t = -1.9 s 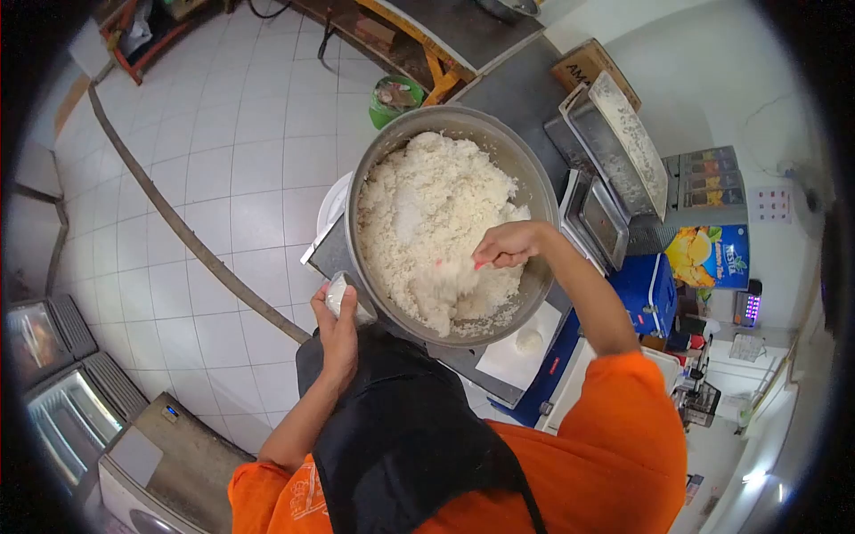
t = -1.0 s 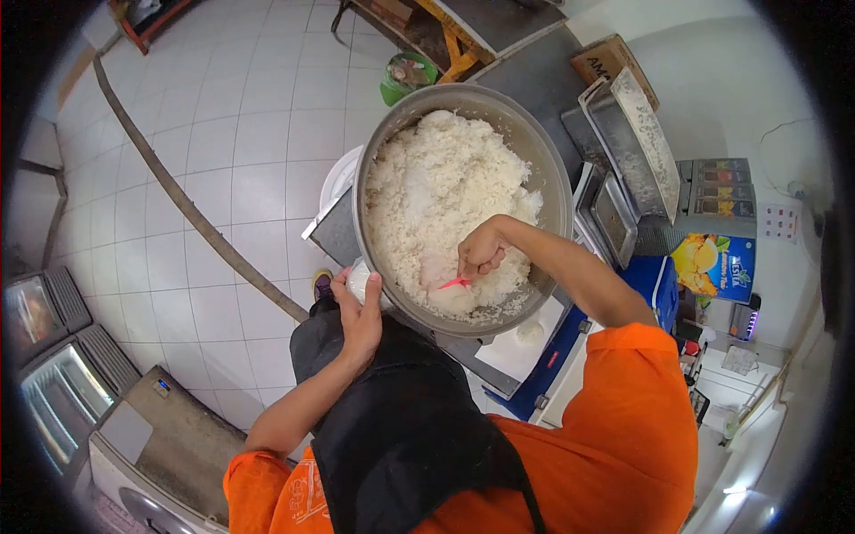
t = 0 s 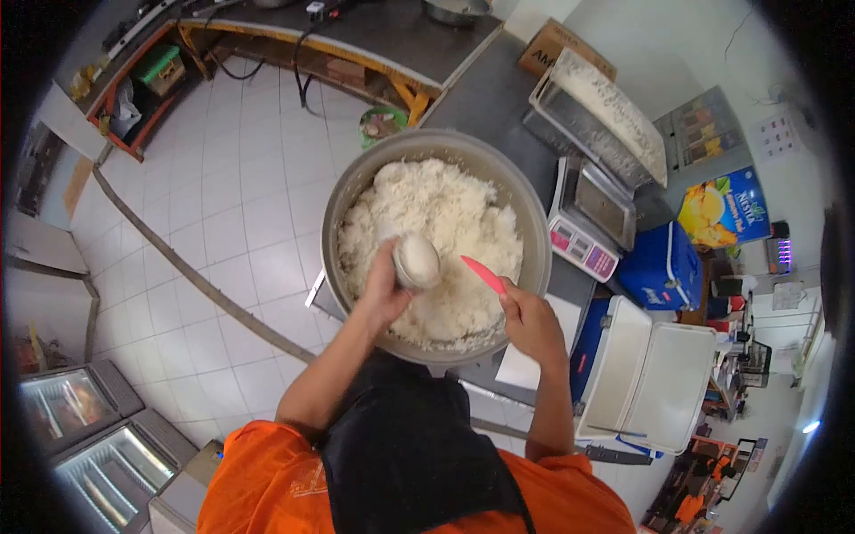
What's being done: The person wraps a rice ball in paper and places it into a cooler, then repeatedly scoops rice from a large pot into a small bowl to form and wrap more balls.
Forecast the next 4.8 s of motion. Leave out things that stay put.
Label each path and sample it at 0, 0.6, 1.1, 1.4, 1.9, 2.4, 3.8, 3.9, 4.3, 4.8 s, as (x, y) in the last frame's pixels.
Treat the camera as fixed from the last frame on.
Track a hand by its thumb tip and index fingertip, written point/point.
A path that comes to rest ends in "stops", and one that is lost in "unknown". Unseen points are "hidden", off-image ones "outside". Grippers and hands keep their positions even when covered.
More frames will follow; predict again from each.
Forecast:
pink rice paddle: (486, 276) (459, 318) (445, 276) (490, 272) (439, 273) (473, 262) (470, 312) stops
small white bowl: (415, 263) (361, 272) (437, 274) (435, 272) (438, 277) (415, 258) (489, 334) (521, 363) (509, 350) (511, 346)
rice ball: (418, 258) (361, 267) (435, 271) (435, 268) (426, 261) (417, 254) (490, 333) (522, 362) (509, 349) (511, 346)
left hand: (399, 242)/(422, 243) (333, 252)/(361, 243) (422, 251)/(443, 254) (417, 252)/(439, 249) (425, 253)/(446, 256) (385, 236)/(421, 234) (462, 300)/(490, 307) (500, 331)/(522, 335) (499, 392)/(502, 402) (525, 371)/(519, 365)
right hand: (504, 299)/(501, 282) (480, 305)/(480, 315) (465, 305)/(465, 291) (501, 306)/(494, 295) (464, 296)/(454, 285) (490, 286)/(476, 278) (457, 370)/(536, 319) (487, 384)/(564, 354) (491, 361)/(523, 340) (556, 380)/(561, 374)

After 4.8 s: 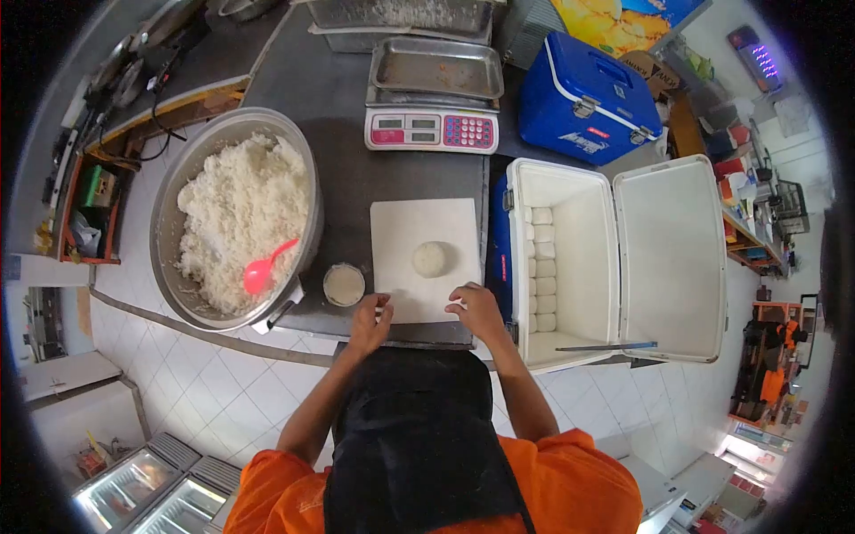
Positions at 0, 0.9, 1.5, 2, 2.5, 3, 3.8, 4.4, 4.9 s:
rice ball: (430, 259) (430, 259) (430, 259) (431, 273) (431, 271) (428, 244) (431, 264) (432, 279) (431, 273)
white wrapping paper sheet: (426, 260) (427, 257) (426, 250) (430, 273) (429, 267) (427, 243) (432, 273) stops
left hand: (390, 307)/(387, 301) (429, 311)/(407, 295) (413, 304)/(404, 291) (398, 326)/(399, 322) (392, 265)/(392, 248) (440, 302)/(439, 279) (420, 265)/(427, 246) (424, 295)/(423, 278) (408, 278)/(405, 261)
right hand: (446, 306)/(454, 296) (460, 284)/(458, 285) (451, 292)/(459, 286) (470, 321)/(465, 315) (463, 257)/(463, 252) (447, 243)/(449, 237) (448, 292)/(443, 277) (447, 293)/(450, 280) (454, 277)/(460, 271)

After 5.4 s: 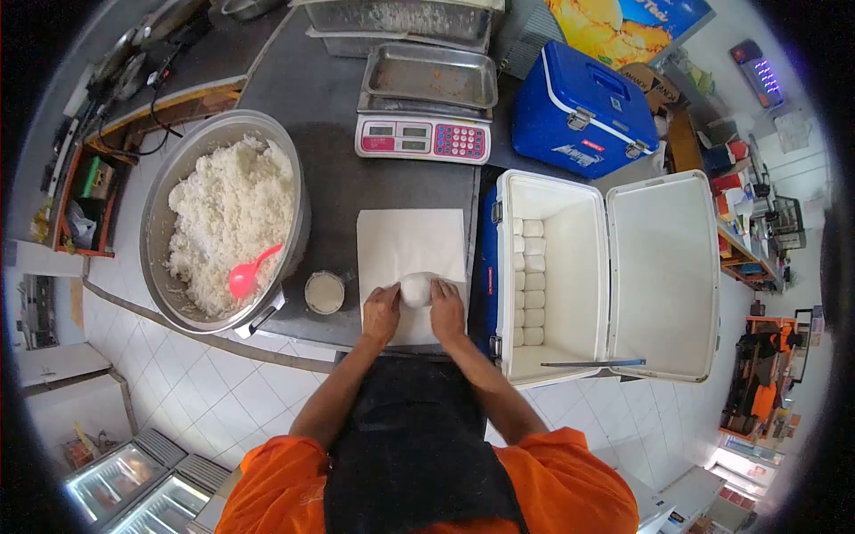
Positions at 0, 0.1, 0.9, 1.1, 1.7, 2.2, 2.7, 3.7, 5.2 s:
pink rice paddle: (248, 274) (248, 274) (248, 274) (248, 274) (248, 274) (248, 274) (248, 274) (248, 274) (216, 284)
small white bowl: (325, 292) (325, 292) (325, 292) (325, 292) (325, 292) (325, 292) (325, 292) (413, 276) (180, 333)
rice ball: (415, 290) (416, 291) (445, 299) (478, 322) (492, 333) (495, 319) hidden hidden hidden
white wrapping paper sheet: (415, 290) (416, 291) (445, 298) (481, 322) (494, 332) (497, 319) hidden hidden hidden
left hand: (395, 297)/(398, 288) (397, 306)/(398, 287) (428, 287)/(446, 289) (482, 303)/(487, 307) (443, 333)/(440, 320) (385, 384)/(394, 373) (319, 343)/(328, 342) (434, 293)/(431, 271) (152, 330)/(164, 320)
right hand: (433, 300)/(430, 285) (427, 311)/(434, 278) (434, 313)/(461, 284) (475, 339)/(500, 298) (496, 343)/(493, 324) (497, 322)/(499, 313) (343, 325)/(359, 264) (455, 380)/(500, 358) (215, 266)/(212, 256)

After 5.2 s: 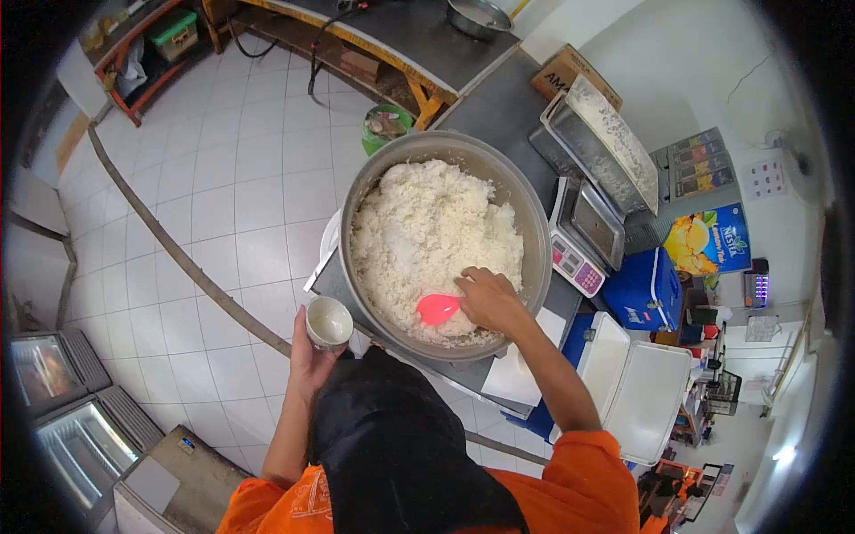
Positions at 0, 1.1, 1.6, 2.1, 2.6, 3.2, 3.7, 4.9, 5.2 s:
pink rice paddle: (442, 308) (463, 300) (463, 300) (463, 300) (463, 300) (458, 302) (437, 308) (431, 300) (447, 256)
small white bowl: (329, 323) (307, 314) (287, 346) (265, 372) (272, 355) (278, 365) (303, 341) (374, 339) (375, 341)
left hand: (300, 307)/(326, 304) (297, 296)/(313, 298) (284, 338)/(291, 339) (272, 367)/(275, 366) (263, 340)/(274, 344) (262, 352)/(278, 351) (284, 333)/(301, 330) (357, 310)/(363, 306) (356, 311)/(372, 306)
right hand: (471, 300)/(462, 285) (598, 317)/(608, 279) (657, 348)/(631, 308) (660, 360)/(678, 331) (663, 403)/(663, 394) (513, 287)/(509, 286) (466, 305)/(466, 300) (452, 306)/(446, 310) (468, 279)/(468, 267)

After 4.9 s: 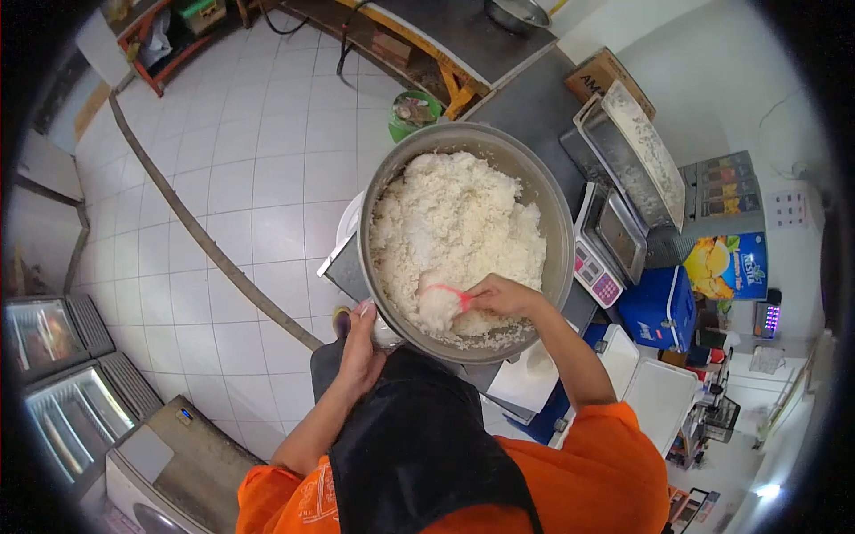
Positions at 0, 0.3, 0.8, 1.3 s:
pink rice paddle: (448, 298) (468, 253) (452, 274) (454, 310)
right hand: (468, 306)/(462, 310) (488, 280)/(489, 267) (470, 289)/(469, 281) (479, 316)/(474, 309)

